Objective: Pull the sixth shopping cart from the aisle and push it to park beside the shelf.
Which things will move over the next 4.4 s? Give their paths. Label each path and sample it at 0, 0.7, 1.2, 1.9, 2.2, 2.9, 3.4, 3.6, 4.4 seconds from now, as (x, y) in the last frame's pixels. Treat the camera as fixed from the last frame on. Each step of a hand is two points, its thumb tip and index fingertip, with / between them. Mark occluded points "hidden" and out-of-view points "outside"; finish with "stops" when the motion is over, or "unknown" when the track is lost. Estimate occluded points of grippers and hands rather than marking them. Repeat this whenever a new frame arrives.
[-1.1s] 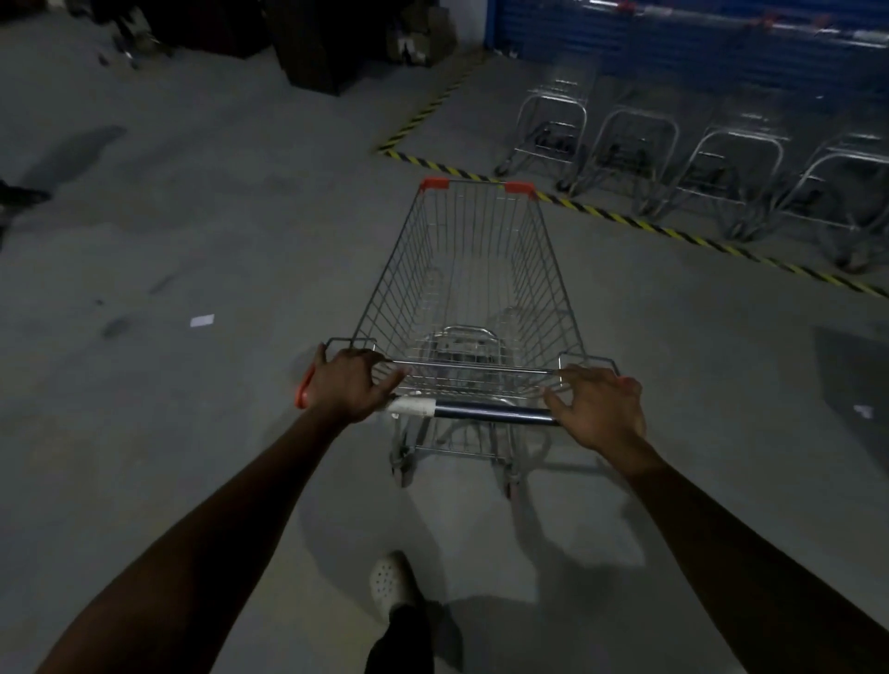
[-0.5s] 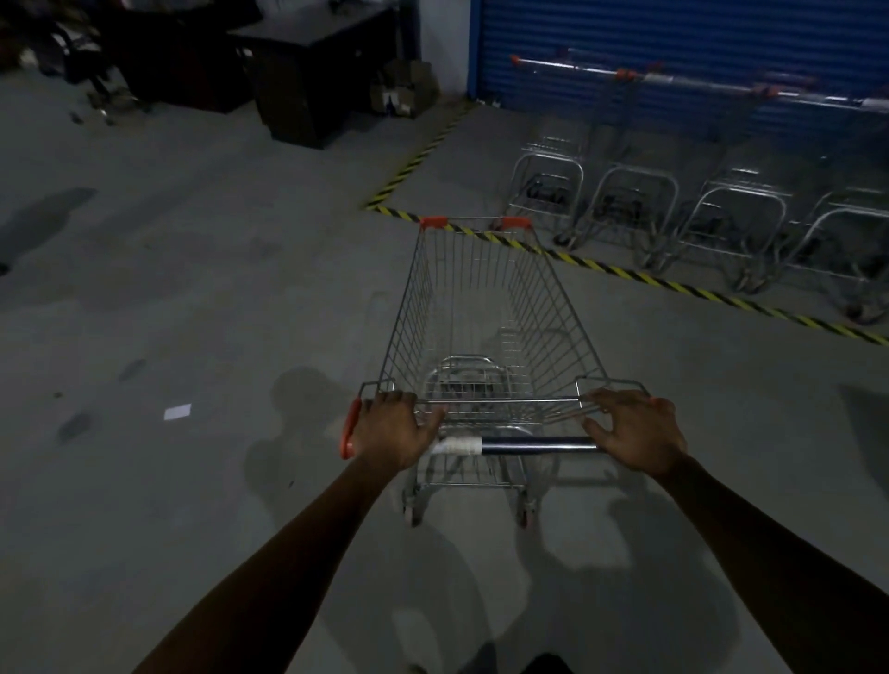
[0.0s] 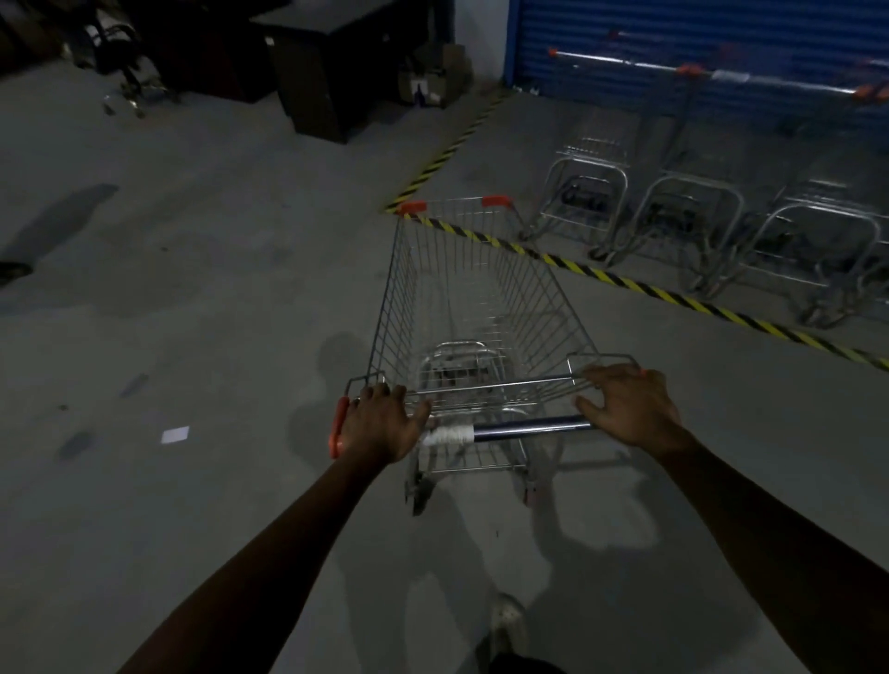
metal shopping cart with red corners: (465, 338) (426, 214) (403, 155) (408, 92) (415, 74) (438, 50) (476, 39) (483, 34) (484, 29)
left hand: (428, 401)/(404, 394) (392, 254)/(381, 260) (369, 186)/(362, 192) (374, 109)/(372, 120) (379, 86)/(380, 103) (408, 59)/(407, 73) (443, 51)/(441, 61) (451, 43)/(448, 55) (451, 43)/(449, 48)
right hand: (578, 401)/(583, 378) (504, 251)/(510, 249) (466, 193)/(476, 195) (449, 121)/(465, 127) (446, 101)/(464, 110) (467, 77)/(482, 82) (499, 63)/(511, 73) (506, 61)/(517, 67) (504, 54)/(516, 59)

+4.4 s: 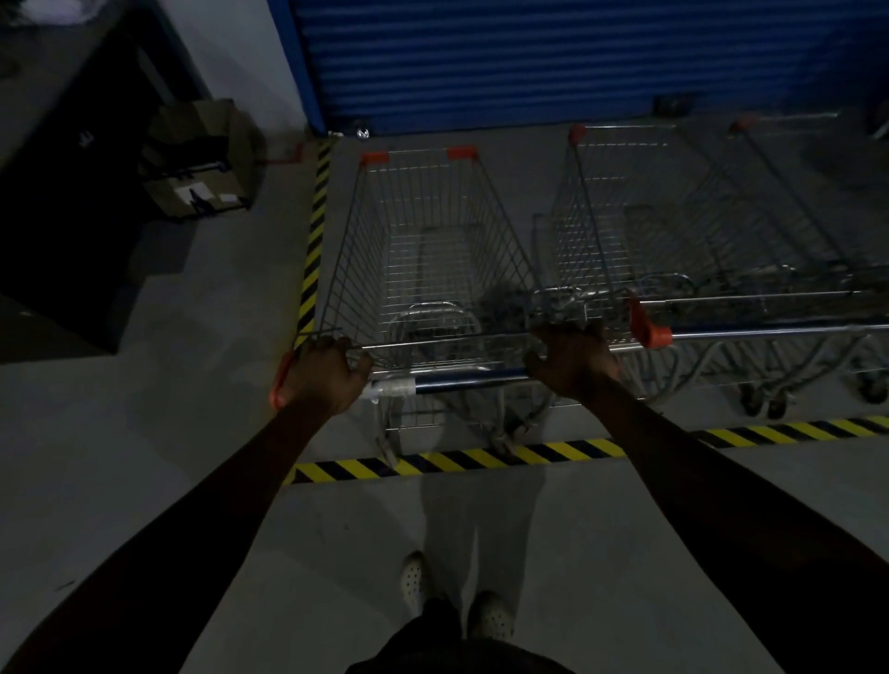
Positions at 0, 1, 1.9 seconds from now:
metal shopping cart with red corners: (431, 289) (444, 269) (457, 283)
left hand: (367, 360)/(350, 349) (390, 334)/(369, 329) (398, 341)/(374, 335)
right hand: (526, 354)/(536, 332) (542, 330)/(549, 313) (547, 330)/(557, 324)

